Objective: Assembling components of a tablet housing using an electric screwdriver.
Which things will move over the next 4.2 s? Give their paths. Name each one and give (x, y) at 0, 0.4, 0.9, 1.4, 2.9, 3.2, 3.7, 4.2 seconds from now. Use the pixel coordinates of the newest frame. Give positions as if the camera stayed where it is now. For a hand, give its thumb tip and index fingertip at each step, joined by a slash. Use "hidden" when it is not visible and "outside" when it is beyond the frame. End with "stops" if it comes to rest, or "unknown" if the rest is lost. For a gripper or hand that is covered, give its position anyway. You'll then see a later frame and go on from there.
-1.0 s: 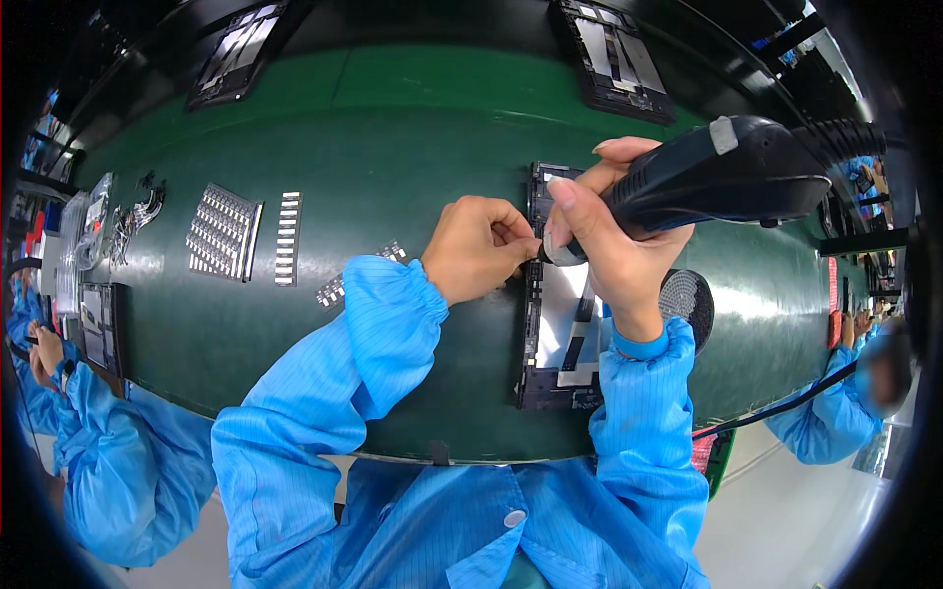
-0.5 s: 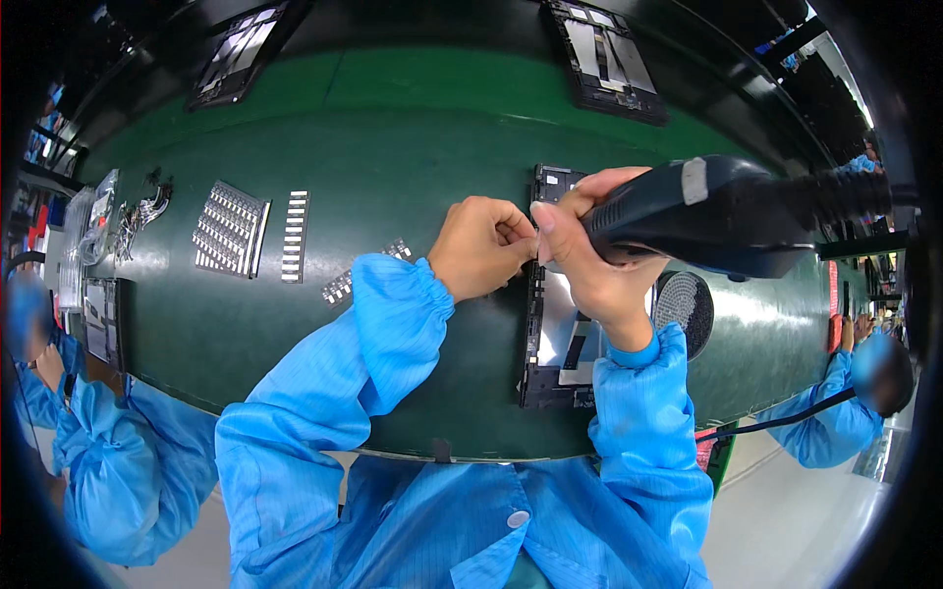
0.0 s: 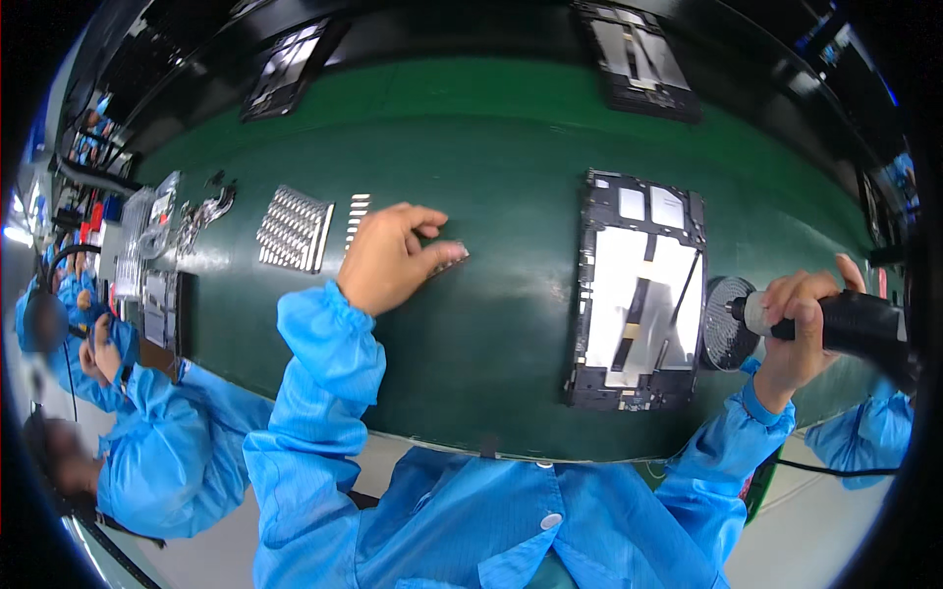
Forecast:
black electric screwdriver: (832, 321) (839, 318) (822, 299) (814, 291) (692, 145) (760, 194) (805, 324) (720, 292)
black tablet housing with silver panel: (638, 292) (638, 292) (638, 292) (638, 292) (638, 292) (638, 292) (625, 273) (624, 75)
strip of small metal brackets: (425, 259) (436, 256) (410, 258) (413, 269) (456, 279) (446, 274) stops
left hand: (452, 249)/(441, 225) (419, 274)/(412, 239) (381, 285)/(371, 268) (380, 281)/(376, 258) (458, 273)/(455, 264) (468, 321)/(492, 304) (572, 385)/(592, 348) (620, 130)/(617, 105)
right hand: (803, 301)/(841, 241) (790, 282)/(812, 276) (758, 271)/(782, 260) (743, 267)/(770, 256) (561, 178)/(591, 144) (645, 175)/(685, 144) (758, 298)/(805, 269) (645, 302)/(676, 272)

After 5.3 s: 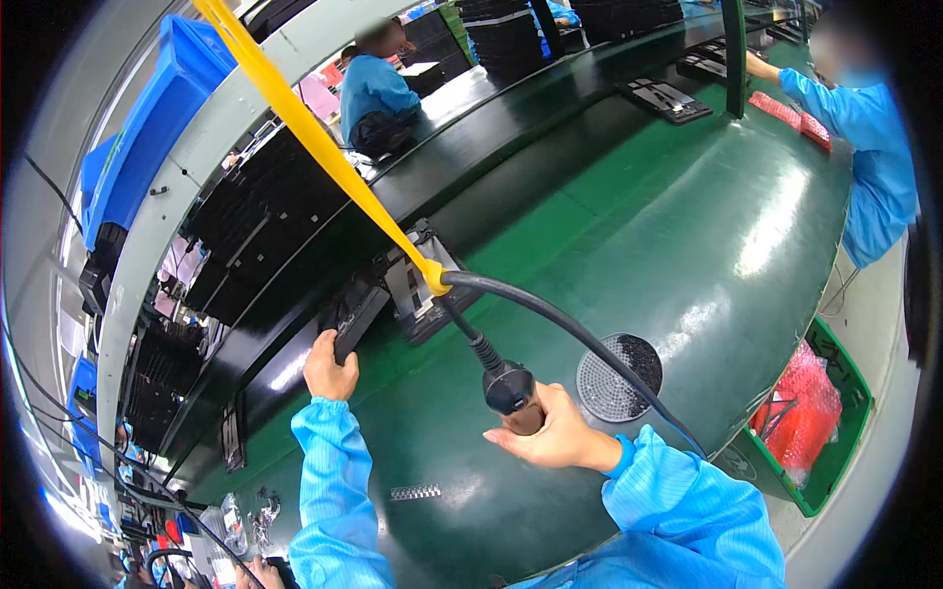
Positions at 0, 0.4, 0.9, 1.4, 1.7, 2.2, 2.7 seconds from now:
black electric screwdriver: (511, 398) (583, 358) (657, 274) (644, 267) (636, 263) (650, 274) (577, 329)
black tablet housing with silver panel: (358, 312) (394, 375) (519, 427) (528, 416) (531, 411) (536, 417) (536, 417)
left hand: (343, 354)/(331, 331) (370, 449)/(359, 420) (544, 532)/(531, 501) (567, 506)/(561, 483) (559, 507)/(568, 493) (507, 477)/(509, 467) (469, 421)/(467, 418)
right hand: (493, 437)/(504, 414) (528, 400)/(538, 372) (584, 318)/(603, 271) (584, 300)/(600, 281) (579, 299)/(595, 279) (594, 300)/(609, 272) (536, 344)/(537, 293)

